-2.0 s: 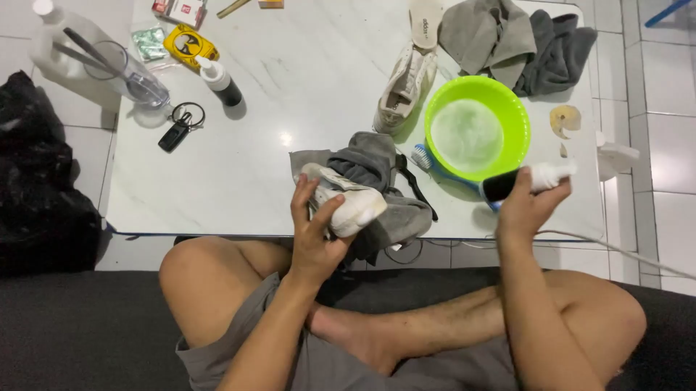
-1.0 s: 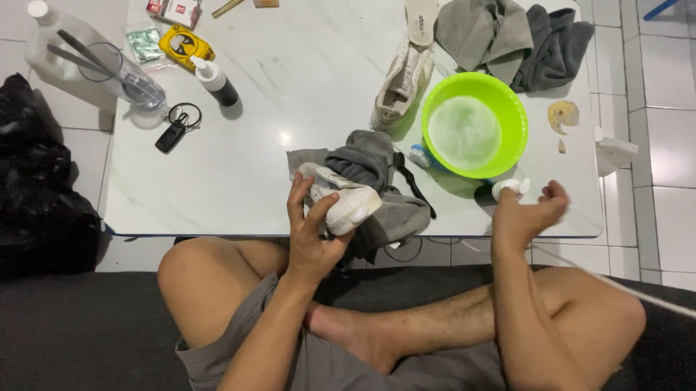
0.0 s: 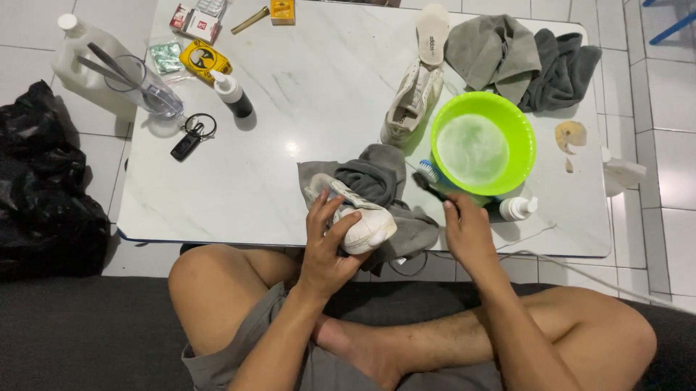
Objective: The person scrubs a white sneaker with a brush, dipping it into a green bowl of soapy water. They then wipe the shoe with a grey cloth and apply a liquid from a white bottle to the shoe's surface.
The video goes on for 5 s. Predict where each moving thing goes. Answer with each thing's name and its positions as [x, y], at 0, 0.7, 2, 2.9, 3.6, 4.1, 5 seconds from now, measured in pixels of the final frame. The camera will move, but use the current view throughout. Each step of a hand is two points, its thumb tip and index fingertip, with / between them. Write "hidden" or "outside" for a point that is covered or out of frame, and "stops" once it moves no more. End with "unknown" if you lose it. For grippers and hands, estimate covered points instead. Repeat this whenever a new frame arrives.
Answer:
black long-handled brush: [440, 194] [460, 238] [484, 217] [465, 233] [460, 233] [465, 233] [452, 226]
left hand: [375, 240]/[360, 212] [383, 247]/[372, 219] [384, 249]/[377, 222] [384, 251]/[377, 224] [385, 252]/[379, 225] [383, 250]/[378, 223] [377, 251]/[374, 227]
right hand: [449, 199]/[447, 195] [453, 247]/[431, 229] [433, 215]/[439, 223] [417, 225]/[425, 246] [414, 229]/[422, 246] [421, 221]/[427, 243] [424, 213]/[428, 236]

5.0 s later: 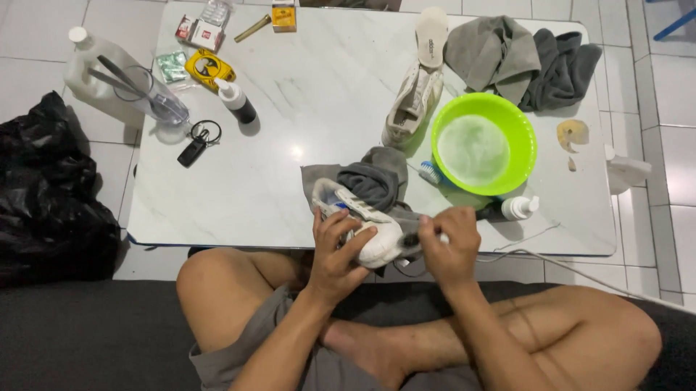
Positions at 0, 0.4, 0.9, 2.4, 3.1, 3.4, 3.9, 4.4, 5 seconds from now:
white sneaker: [361, 223] [363, 225] [358, 228] [364, 222] [363, 227] [355, 231] [373, 227] [376, 237] [377, 238]
black long-handled brush: [448, 226] [443, 234] [429, 235] [456, 233] [460, 227] [480, 213] [472, 227] [474, 231] [480, 235]
left hand: [379, 252]/[375, 229] [379, 261]/[372, 236] [384, 271]/[369, 239] [400, 255]/[387, 228] [384, 252]/[377, 229] [379, 249]/[342, 228] [401, 243]/[382, 217] [395, 260]/[398, 233] [392, 258]/[394, 233]
right hand: [425, 214]/[429, 236] [419, 221]/[423, 245] [397, 227]/[409, 247] [393, 248]/[429, 245] [406, 238]/[429, 236] [468, 217]/[461, 204] [417, 246]/[430, 227] [411, 254]/[429, 242] [412, 265]/[434, 247]

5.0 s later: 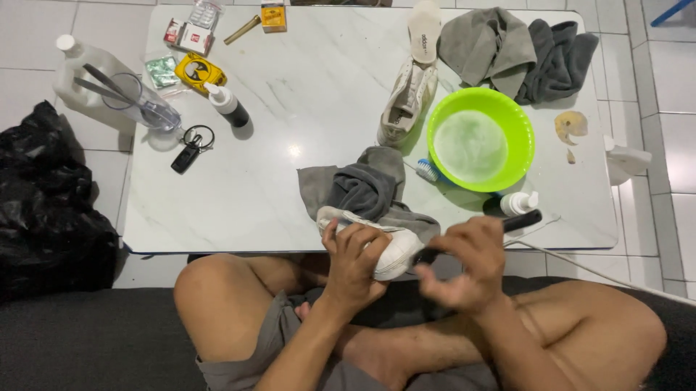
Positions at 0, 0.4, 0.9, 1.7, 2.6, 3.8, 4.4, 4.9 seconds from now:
black long-handled brush: [478, 237] [484, 230] [479, 240] [479, 238] [478, 241] [495, 241] [470, 252] [474, 255]
left hand: [390, 261]/[390, 236] [391, 263]/[393, 238] [388, 264]/[391, 239] [389, 264]/[392, 240] [388, 267]/[390, 240] [393, 260]/[391, 235] [388, 255]/[380, 231] [385, 253]/[379, 227]
right hand: [410, 269]/[432, 250] [416, 265]/[436, 247] [407, 273]/[429, 255] [412, 274]/[433, 254] [409, 283]/[431, 258] [414, 264]/[440, 249] [400, 273]/[422, 257] [389, 295]/[414, 249]

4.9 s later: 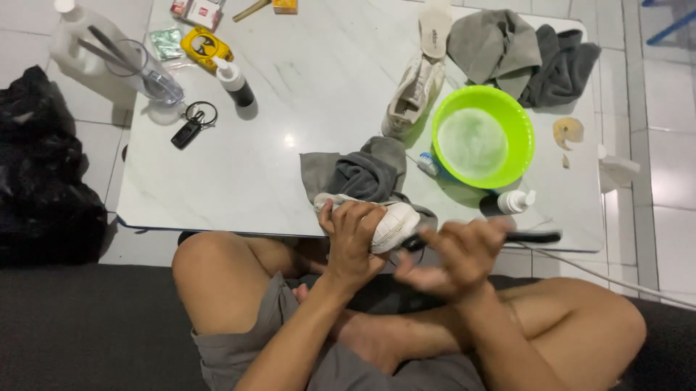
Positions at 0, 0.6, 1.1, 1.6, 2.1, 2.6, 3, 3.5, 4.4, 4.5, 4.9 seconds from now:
white sneaker: [372, 220] [373, 221] [372, 219] [372, 219] [373, 218] [373, 222] [365, 226] [356, 229] [362, 217] stops
black long-handled brush: [481, 238] [490, 233] [472, 244] [483, 238] [488, 230] [483, 221] [462, 225] [456, 222] [468, 210] stops
left hand: [389, 236]/[386, 209] [390, 238]/[389, 209] [388, 239]/[386, 207] [392, 236]/[389, 209] [391, 235]/[389, 208] [394, 240]/[392, 215] [399, 251]/[381, 222] [385, 244]/[379, 222] [224, 249]/[211, 211] [169, 232]/[157, 201] [350, 276]/[309, 203]
right hand: [395, 274]/[421, 231] [404, 243]/[431, 224] [386, 271]/[415, 244] [398, 253]/[424, 233] [406, 238]/[434, 223] [409, 241]/[434, 226] [412, 252]/[426, 234] [418, 236]/[426, 228] [420, 219]/[432, 214] [422, 218]/[433, 213] [415, 222]/[431, 213]

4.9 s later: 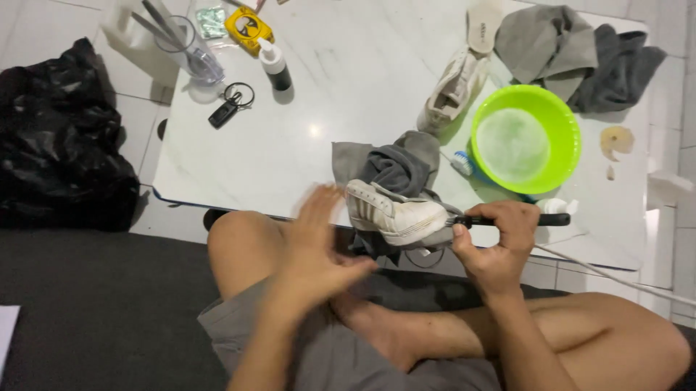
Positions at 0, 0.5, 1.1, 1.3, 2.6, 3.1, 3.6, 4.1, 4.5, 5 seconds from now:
white sneaker: [396, 215] [397, 221] [397, 222] [396, 222] [399, 225] [400, 221] [401, 224] [392, 228] stops
black long-handled brush: [509, 219] [505, 228] [499, 223] [500, 227] [508, 230] [502, 233] [508, 240] [487, 240] [479, 242] [479, 241]
left hand: [380, 271]/[345, 194] [419, 249]/[417, 216] [411, 247]/[414, 219] [409, 246]/[414, 218] [416, 250]/[419, 226] [410, 245]/[417, 228] [407, 245]/[419, 229] [412, 255]/[397, 234] [410, 256]/[404, 232] [405, 250]/[401, 230]
right hand: [453, 223]/[469, 216] [438, 248]/[457, 234] [449, 238]/[463, 228] [448, 243]/[459, 231] [452, 245]/[465, 235] [449, 252]/[459, 241] [444, 257]/[457, 244] [432, 264]/[441, 247] [429, 266]/[442, 248] [430, 266]/[443, 252]

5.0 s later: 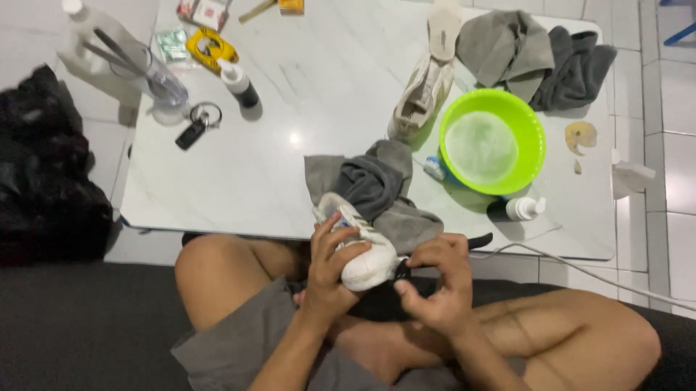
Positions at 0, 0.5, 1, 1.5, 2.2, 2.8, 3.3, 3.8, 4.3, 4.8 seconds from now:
left hand: [374, 266]/[369, 246] [381, 266]/[377, 248] [384, 265]/[378, 245] [380, 269]/[371, 246] [381, 265]/[375, 244] [379, 267]/[378, 251] [381, 266]/[379, 252] [386, 271]/[381, 256] [379, 271]/[375, 253] [381, 270]/[375, 249]
right hand: [398, 282]/[411, 266] [405, 277]/[418, 265] [403, 285]/[419, 272] [399, 280]/[417, 271] [398, 281]/[415, 268] [414, 259]/[425, 255] [412, 270]/[422, 261] [412, 273]/[419, 263] [407, 272]/[418, 260] [406, 270]/[417, 257]

